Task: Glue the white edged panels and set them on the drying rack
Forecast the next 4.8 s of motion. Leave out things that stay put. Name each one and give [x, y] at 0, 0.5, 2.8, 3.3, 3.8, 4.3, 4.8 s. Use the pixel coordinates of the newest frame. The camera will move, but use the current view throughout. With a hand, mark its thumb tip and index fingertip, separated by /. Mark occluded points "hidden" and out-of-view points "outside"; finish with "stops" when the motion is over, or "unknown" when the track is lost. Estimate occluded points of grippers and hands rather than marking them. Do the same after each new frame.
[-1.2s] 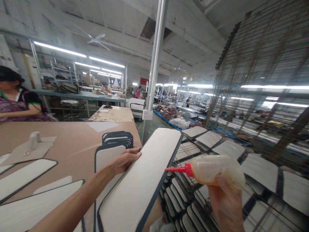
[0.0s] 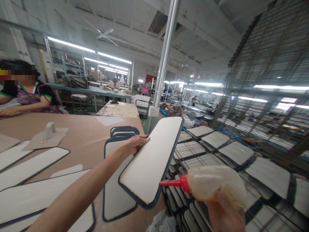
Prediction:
glue bottle with red nozzle: [211, 184] [211, 188] [205, 159] [195, 176] outside hidden hidden
white panel with dark edging: [152, 159] [151, 156] [157, 168] [155, 166] [177, 181] outside outside
left hand: [152, 140]/[154, 137] [152, 139]/[153, 137] [155, 154]/[161, 146] [152, 154]/[158, 147] [173, 171]/[170, 159] outside outside
right hand: [216, 185]/[218, 179] [214, 190]/[218, 177] [206, 162]/[214, 156] [202, 177]/[207, 169] outside unknown

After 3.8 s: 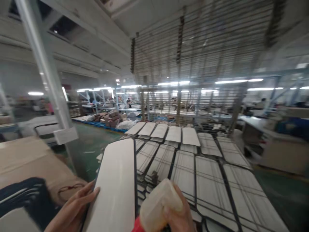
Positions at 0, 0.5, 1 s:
glue bottle with red nozzle: [157, 208] outside outside
white panel with dark edging: [115, 193] [191, 196] [201, 189]
left hand: [105, 189]/[103, 178] [183, 177]/[174, 169] [189, 175]/[195, 176]
right hand: [170, 201]/[170, 180] outside outside

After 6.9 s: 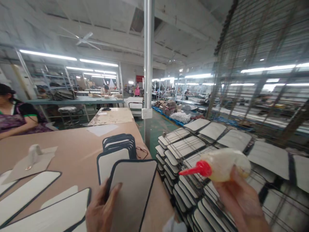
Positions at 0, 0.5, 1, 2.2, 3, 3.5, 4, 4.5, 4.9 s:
glue bottle with red nozzle: [222, 166] [272, 160] [255, 168] [232, 161] [240, 162] [245, 169] [248, 180] [250, 176] [236, 174]
white panel with dark edging: [131, 197] outside outside outside outside outside outside [122, 225] [137, 217]
left hand: [117, 185]/[114, 180] [186, 205]/[194, 206] [194, 222]/[206, 219] [188, 230]/[203, 224] [186, 211]/[189, 210] [168, 182]/[171, 186] [155, 175]/[157, 177] [145, 163]/[150, 162] [147, 160]/[144, 161]
right hand: [232, 160]/[225, 154] [300, 168]/[271, 137] [281, 169]/[238, 138] [253, 162]/[217, 137] [257, 163]/[230, 136] [259, 173]/[250, 147] [266, 185]/[244, 149] [256, 180]/[262, 157] [240, 174]/[253, 164]

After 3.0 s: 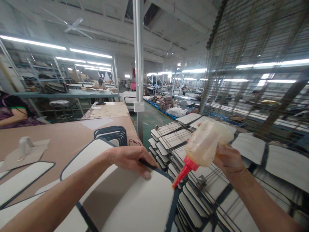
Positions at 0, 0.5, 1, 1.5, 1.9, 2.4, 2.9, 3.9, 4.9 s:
glue bottle with red nozzle: [205, 144] [209, 150] [209, 158] [211, 155] [201, 154] [186, 155] [189, 162] [218, 176] [201, 186]
white panel with dark edging: [130, 203] [114, 194] [103, 194] [108, 188] [124, 183] [125, 186] [127, 182] [139, 152] hidden
left hand: [155, 181]/[161, 183] [144, 162]/[149, 166] [134, 157]/[138, 159] [129, 149]/[135, 149] [131, 147]/[130, 148] [128, 143]/[125, 148] [126, 138]/[127, 141] [126, 126]/[128, 126] unknown
right hand: [215, 143]/[202, 124] [216, 151]/[216, 132] [217, 159]/[212, 134] [214, 157]/[223, 139] [203, 154]/[214, 145] [190, 156]/[197, 141] [193, 167]/[195, 145] [221, 177]/[237, 160] [201, 191]/[218, 181]

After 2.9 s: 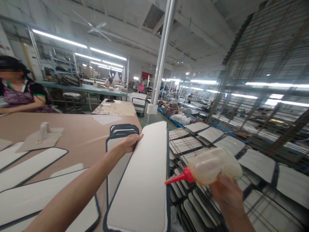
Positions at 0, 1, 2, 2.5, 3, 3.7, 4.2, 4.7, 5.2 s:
glue bottle with red nozzle: [211, 166] [240, 182] [217, 191] [212, 177] [193, 160] [185, 164] [223, 145] [216, 143] [223, 148]
white panel with dark edging: [144, 177] [153, 152] hidden hidden [175, 145] [159, 157] [132, 170] [129, 172] [131, 169]
left hand: [145, 136]/[146, 139] [144, 125]/[146, 126] unknown
right hand: [218, 170]/[216, 152] [245, 183]/[258, 171] [218, 196]/[234, 190] [222, 176]/[212, 170] [202, 157]/[197, 152] [194, 161]/[187, 156] [232, 145]/[227, 138] [225, 144]/[219, 134] [231, 150]/[228, 137]

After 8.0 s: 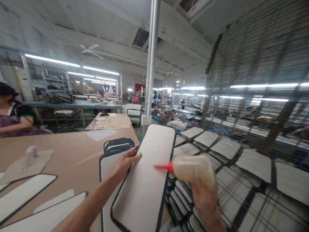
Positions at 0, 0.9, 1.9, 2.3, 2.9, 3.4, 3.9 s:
glue bottle with red nozzle: [192, 170] [224, 149] [217, 141] [195, 152] [196, 150] [185, 156] [180, 177]
white panel with dark edging: [146, 177] [153, 177] [153, 172] [150, 167] [153, 171] [151, 179] [149, 181]
left hand: [146, 154]/[143, 146] [136, 173]/[135, 161] [140, 168]/[132, 158] [140, 162]/[130, 154] [142, 163]/[134, 155] [143, 162]/[140, 153] [142, 163]/[139, 155]
right hand: [191, 173]/[201, 161] [228, 149]/[233, 143] [220, 139]/[222, 134] [199, 151]/[199, 148] [198, 149]/[200, 146] [187, 158]/[192, 149] [183, 172]/[188, 157]

